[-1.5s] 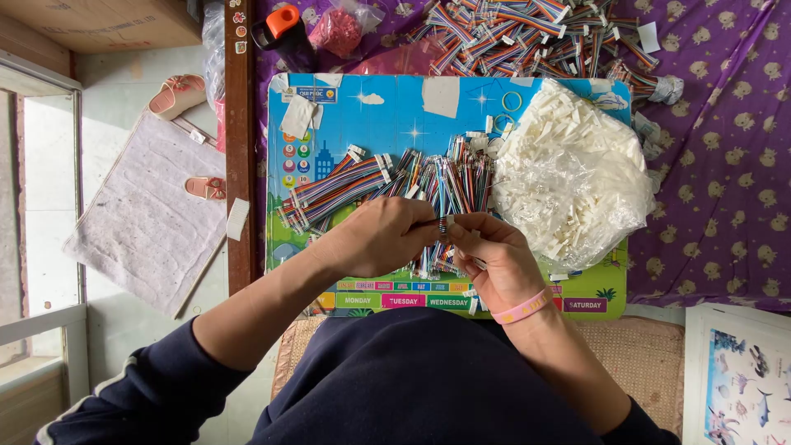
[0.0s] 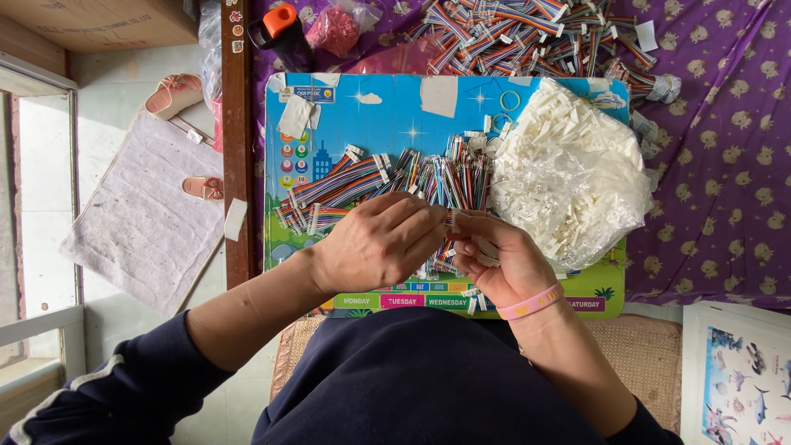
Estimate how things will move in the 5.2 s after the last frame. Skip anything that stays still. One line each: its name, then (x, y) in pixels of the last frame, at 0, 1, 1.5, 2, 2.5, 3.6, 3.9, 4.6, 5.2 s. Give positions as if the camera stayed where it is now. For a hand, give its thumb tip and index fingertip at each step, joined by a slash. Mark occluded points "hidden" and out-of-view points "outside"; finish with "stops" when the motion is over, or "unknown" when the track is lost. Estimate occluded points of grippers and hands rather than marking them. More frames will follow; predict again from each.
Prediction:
multicolored ribbon cable: (442, 220) (438, 215) (441, 214) (440, 214) (421, 210) (317, 163) stops
multicolored ribbon cable: hidden hidden hidden hidden hidden hidden hidden (435, 183) (427, 201)
left hand: (442, 228)/(439, 227) (436, 211)/(435, 211) (434, 219)/(424, 224) (429, 221)/(418, 226) (443, 212)/(431, 200) (397, 241)/(387, 242) (397, 219)/(395, 229) (441, 232)/(441, 225) (432, 168)/(439, 190)
right hand: (464, 224)/(455, 223) (462, 221)/(452, 211) (464, 218)/(452, 208) (470, 220)/(456, 208) (462, 227)/(455, 205) (469, 216)/(457, 213) (414, 253)/(413, 270) (438, 245)/(427, 248) (442, 264)/(447, 279)

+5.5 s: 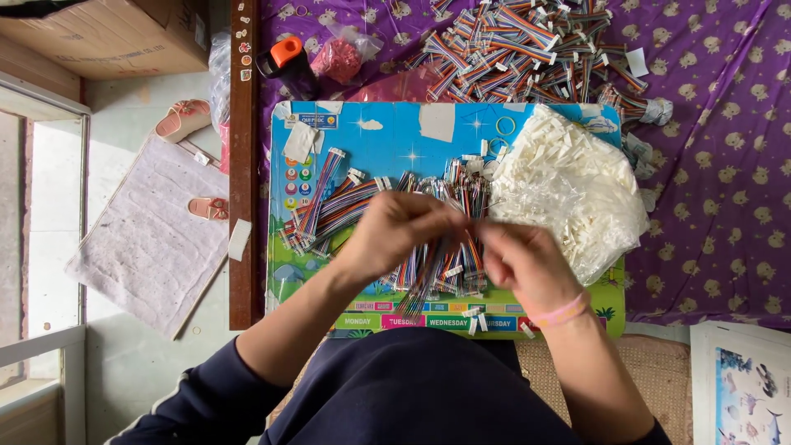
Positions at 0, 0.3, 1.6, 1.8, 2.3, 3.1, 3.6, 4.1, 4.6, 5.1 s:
multicolored ribbon cable: (429, 266) (422, 280) (406, 268) (407, 276) (407, 278) (388, 278) (384, 274) (380, 281) (380, 281) (387, 273)
left hand: (466, 217)/(466, 231) (470, 241)/(467, 258) (449, 240)/(452, 256) (448, 259)/(450, 271) (449, 264)/(452, 272) (444, 274)/(440, 280) (440, 271)/(435, 277) (442, 273)/(434, 287) (438, 275)/(429, 291) (433, 235)/(429, 258)
right hand: (477, 224)/(478, 265) (472, 214)/(469, 239) (472, 247)/(460, 221) (471, 256)/(452, 228) (464, 256)/(446, 240) (463, 264)/(450, 254) (460, 265)/(451, 257) (450, 269)/(444, 265) (441, 266)/(438, 262) (455, 259)/(445, 247)

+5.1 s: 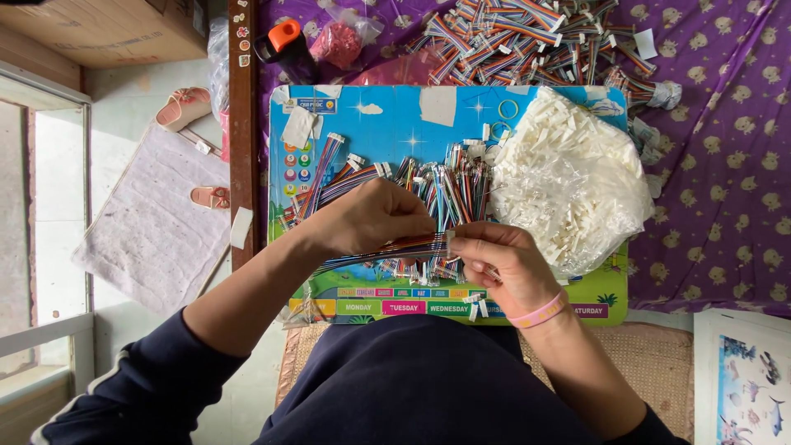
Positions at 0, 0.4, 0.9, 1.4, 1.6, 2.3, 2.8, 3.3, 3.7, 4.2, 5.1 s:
multicolored ribbon cable: (381, 255) (383, 259) (438, 240) (436, 233) (423, 225) (334, 222) stops
multicolored ribbon cable: hidden hidden hidden hidden hidden (429, 206) (439, 195) (427, 240) (429, 256) (426, 253) (438, 201)
left hand: (431, 220)/(428, 243) (441, 231)/(433, 257) (443, 233)/(431, 258) (434, 234)/(422, 256) (424, 228)/(416, 249) (429, 238)/(423, 248) (453, 225)/(443, 247) (460, 194)/(457, 210) (465, 226)/(459, 239) (461, 208)/(458, 227) (442, 207)/(436, 224)
right hand: (455, 245)/(444, 233) (455, 243)/(448, 233) (455, 244)/(453, 235) (447, 237)/(447, 227) (442, 227)/(435, 224) (427, 263)/(425, 279) (434, 265)/(447, 292) (465, 228)/(472, 266) (475, 197)/(468, 219) (470, 203)/(466, 225) (448, 237)/(445, 246)

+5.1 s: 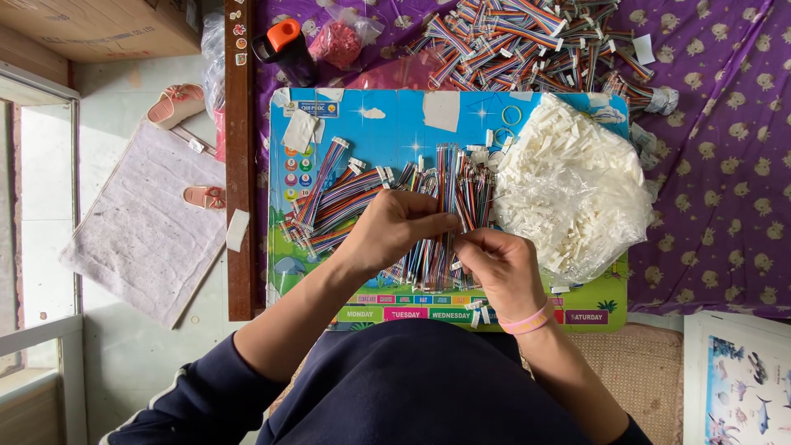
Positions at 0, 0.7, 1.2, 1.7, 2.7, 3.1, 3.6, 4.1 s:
multicolored ribbon cable: (445, 210) (434, 253) (433, 273) (428, 275) (414, 279) (410, 272) (403, 276) (391, 277)
left hand: (451, 218)/(444, 234) (466, 215)/(468, 226) (474, 243)/(474, 252) (475, 239)/(473, 251) (457, 261)/(459, 267) (455, 261)/(457, 265) (460, 273)/(458, 277) (454, 282)/(452, 285)
right hand: (454, 246)/(451, 255) (483, 207)/(486, 247) (479, 207)/(486, 244) (470, 202)/(475, 246) (464, 249)/(449, 239) (474, 253)/(460, 242) (467, 270)/(456, 255) (476, 268)/(463, 252)

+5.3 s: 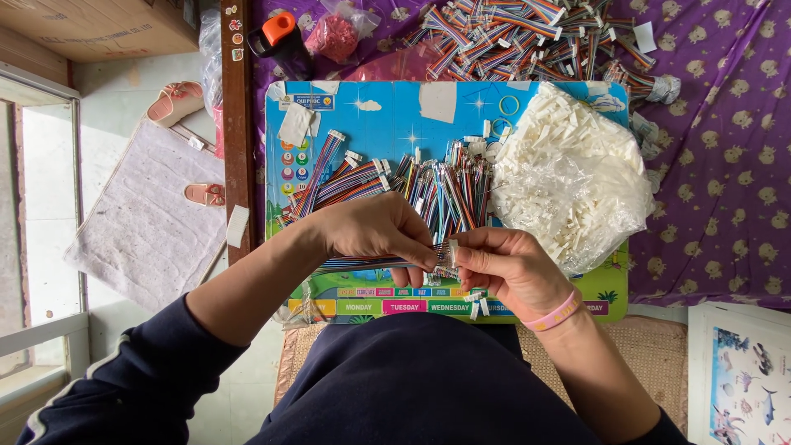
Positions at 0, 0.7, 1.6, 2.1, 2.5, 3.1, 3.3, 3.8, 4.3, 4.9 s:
multicolored ribbon cable: (377, 263) (377, 262) (379, 267) (375, 273) (383, 270) (437, 235) (437, 237) (433, 232) (391, 234) (340, 236)
left hand: (438, 268)/(443, 268) (439, 269)/(442, 270) (445, 273)/(446, 278) (440, 272)/(436, 280) (435, 264)/(426, 285) (441, 237)/(427, 260) (444, 245)/(433, 268) (436, 240)/(430, 257) (397, 212)/(399, 193) (491, 255)/(494, 252)
right hand: (460, 256)/(450, 245) (456, 259)/(448, 250) (465, 265)/(456, 258) (444, 262)/(442, 255) (440, 260)/(438, 254) (452, 237)/(451, 231) (451, 240)/(450, 233) (450, 235)/(449, 228) (534, 198)/(562, 183) (566, 184)/(560, 196)

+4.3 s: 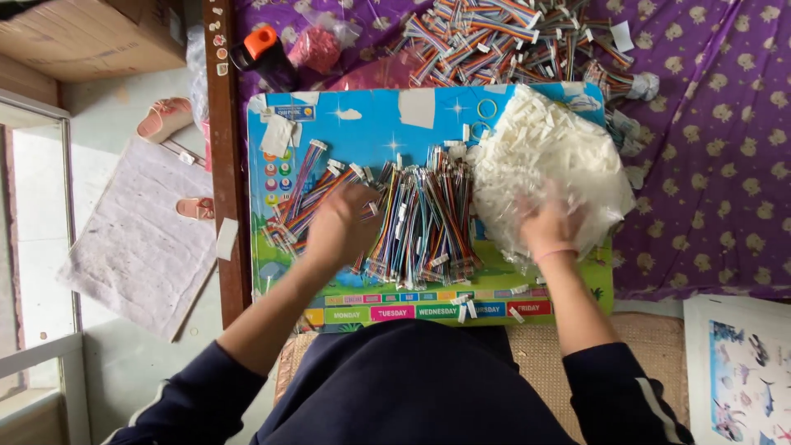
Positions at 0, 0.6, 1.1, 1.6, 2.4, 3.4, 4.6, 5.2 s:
multicolored ribbon cable: (370, 241) (319, 245) (319, 245) (319, 245) (319, 245) (319, 245) hidden hidden
multicolored ribbon cable: hidden hidden (406, 200) (422, 190) (386, 290) (377, 278) (357, 279) (352, 278)
handful of white plastic connectors: hidden hidden (561, 254) (470, 289) (474, 267) (465, 257) (482, 281) (481, 285)
left hand: (380, 218)/(381, 199) (472, 257)/(476, 254) (400, 221)/(409, 216) (446, 252)/(443, 276) (439, 252)/(436, 264) (424, 258)/(424, 270) (421, 281)/(417, 287) (417, 281)/(415, 284)
right hand: (517, 199)/(544, 182) (548, 184)/(543, 195) (572, 211)/(555, 207) (440, 260)/(432, 265) (438, 222)/(428, 231) (457, 228)/(431, 218) (447, 261)/(434, 252) (443, 264)/(432, 255)

